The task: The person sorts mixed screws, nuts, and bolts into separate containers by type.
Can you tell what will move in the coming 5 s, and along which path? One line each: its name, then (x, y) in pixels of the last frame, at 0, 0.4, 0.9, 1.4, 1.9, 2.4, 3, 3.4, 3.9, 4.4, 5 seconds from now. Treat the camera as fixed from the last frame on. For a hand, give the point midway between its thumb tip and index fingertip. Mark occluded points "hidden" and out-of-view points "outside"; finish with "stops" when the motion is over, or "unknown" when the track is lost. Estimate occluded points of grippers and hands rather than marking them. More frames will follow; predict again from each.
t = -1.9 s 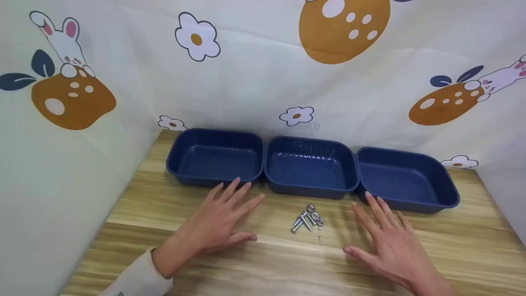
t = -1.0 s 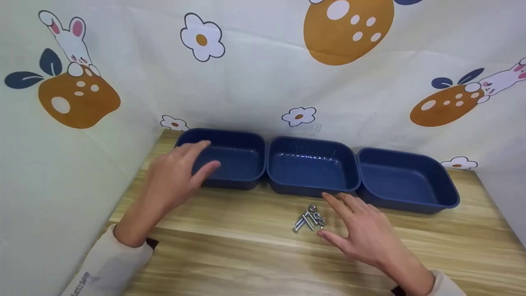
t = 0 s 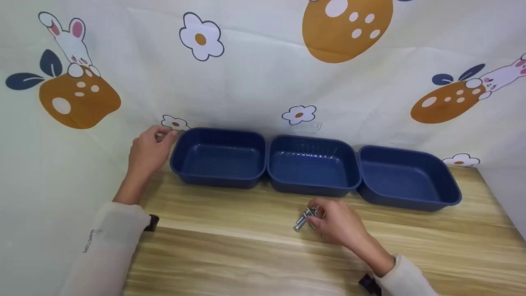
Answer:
thin silver bolt: (308, 220) (308, 220) (305, 217) (304, 213) (298, 206) (288, 196) (268, 176) (261, 166) (219, 172) stops
left hand: (170, 134) (168, 141) (174, 151) stops
right hand: (304, 217) (305, 221) (304, 224) (303, 220) (294, 213) (284, 201) (262, 181) (257, 171) (253, 167) (253, 168) (257, 175)

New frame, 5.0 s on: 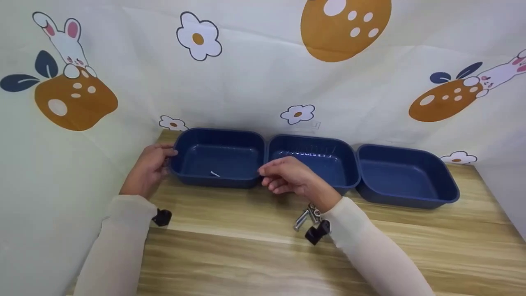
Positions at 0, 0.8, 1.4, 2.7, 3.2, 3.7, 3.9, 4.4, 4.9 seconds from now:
thick silver bolt: (302, 216) (302, 216) (302, 216) (300, 217) (299, 217) (298, 215) (297, 213) (289, 201) (274, 173)
right hand: (256, 175) (282, 192) (292, 206) (300, 219) (300, 220) (299, 219) (298, 217) (290, 204) (275, 179)

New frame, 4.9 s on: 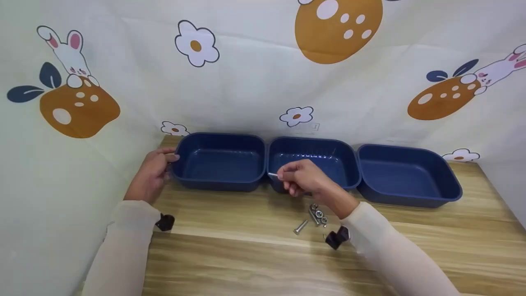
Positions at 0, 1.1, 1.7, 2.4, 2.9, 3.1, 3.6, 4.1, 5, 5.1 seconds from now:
thick silver bolt: (275, 175) (250, 166) (248, 169) (248, 169) hidden hidden hidden hidden hidden hidden
right hand: (276, 181) (249, 170) (250, 166) (249, 167) (249, 167) (250, 167) (265, 179) (280, 197) (298, 222) (300, 224)

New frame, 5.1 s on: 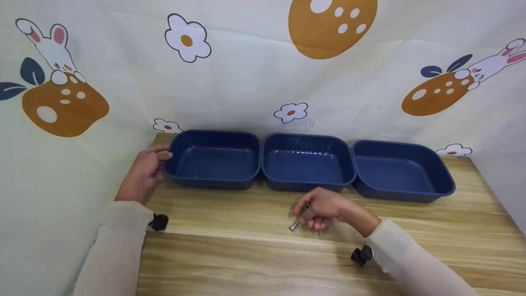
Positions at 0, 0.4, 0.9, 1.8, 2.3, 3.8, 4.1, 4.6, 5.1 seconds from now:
silver hex bolt: (295, 225) (295, 225) (295, 224) (294, 225) (292, 223) (254, 163) (247, 160) (244, 174) hidden
right hand: (295, 221) (295, 225) (296, 227) (295, 228) (293, 226) (254, 168) (247, 164) stops

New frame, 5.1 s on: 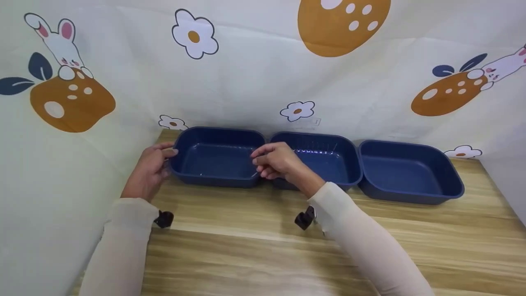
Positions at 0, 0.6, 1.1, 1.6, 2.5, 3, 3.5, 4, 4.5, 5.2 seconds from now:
short silver bolt: (312, 214) (312, 214) (312, 214) (312, 214) (314, 218) (312, 219) (308, 219) (307, 215) (305, 206) (298, 176)
right hand: (249, 162) (259, 173) (287, 193) (306, 212) (310, 221) (311, 223) (308, 224) (306, 219) (303, 210) (296, 181)

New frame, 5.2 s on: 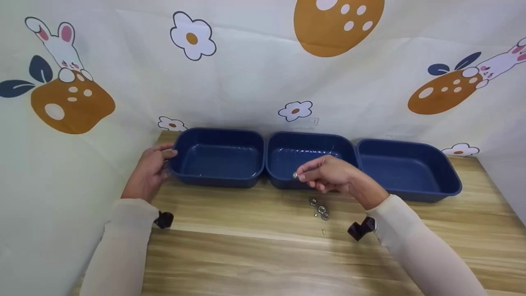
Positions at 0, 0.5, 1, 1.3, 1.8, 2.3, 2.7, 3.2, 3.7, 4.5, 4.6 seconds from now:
short silver bolt: (297, 175) (303, 151) (306, 149) (300, 174) hidden hidden hidden hidden hidden hidden hidden
left hand: (173, 152) (174, 152) (174, 151) (173, 152) (172, 152) (166, 139) (207, 125) (251, 131) (264, 144) (264, 152) (264, 152)
right hand: (294, 180) (300, 157) (304, 154) (305, 154) (305, 156) (304, 153) (309, 157) (322, 168) (325, 190) (320, 222) (320, 223)

